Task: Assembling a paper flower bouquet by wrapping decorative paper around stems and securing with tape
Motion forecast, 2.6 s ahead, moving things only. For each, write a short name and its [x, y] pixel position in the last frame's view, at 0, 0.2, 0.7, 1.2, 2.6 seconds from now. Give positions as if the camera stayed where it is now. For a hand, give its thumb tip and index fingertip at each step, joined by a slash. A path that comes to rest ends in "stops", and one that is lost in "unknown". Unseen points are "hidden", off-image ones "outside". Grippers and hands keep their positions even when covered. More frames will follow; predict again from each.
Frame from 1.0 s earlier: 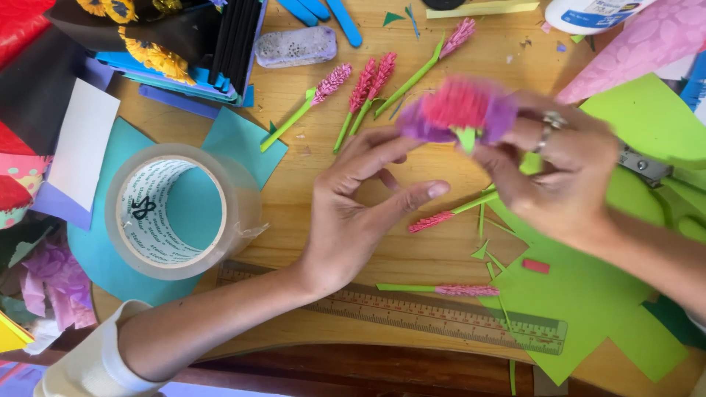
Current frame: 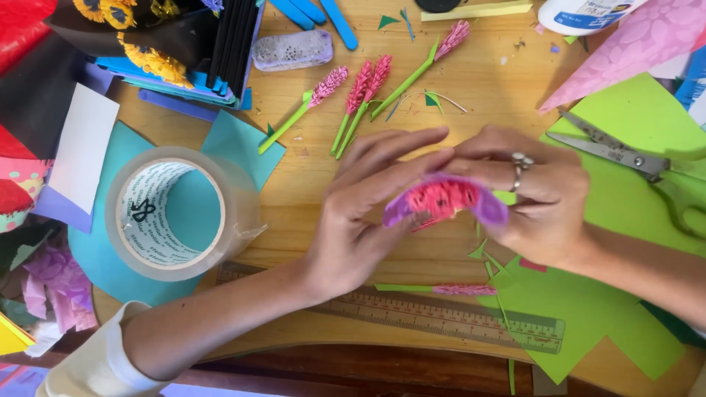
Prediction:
red paper flower bouquet in purple wrap: [443, 202] [442, 175] [434, 172] [438, 172] [454, 126]
left hand: [440, 207]/[442, 153] [438, 208]/[447, 184] [435, 206]/[442, 193] [435, 205]/[441, 191] [166, 123]/[86, 33]
right hand: [460, 179]/[449, 179] [435, 201]/[435, 188] [432, 203]/[423, 192] [429, 203]/[423, 193] [435, 199]/[431, 188]

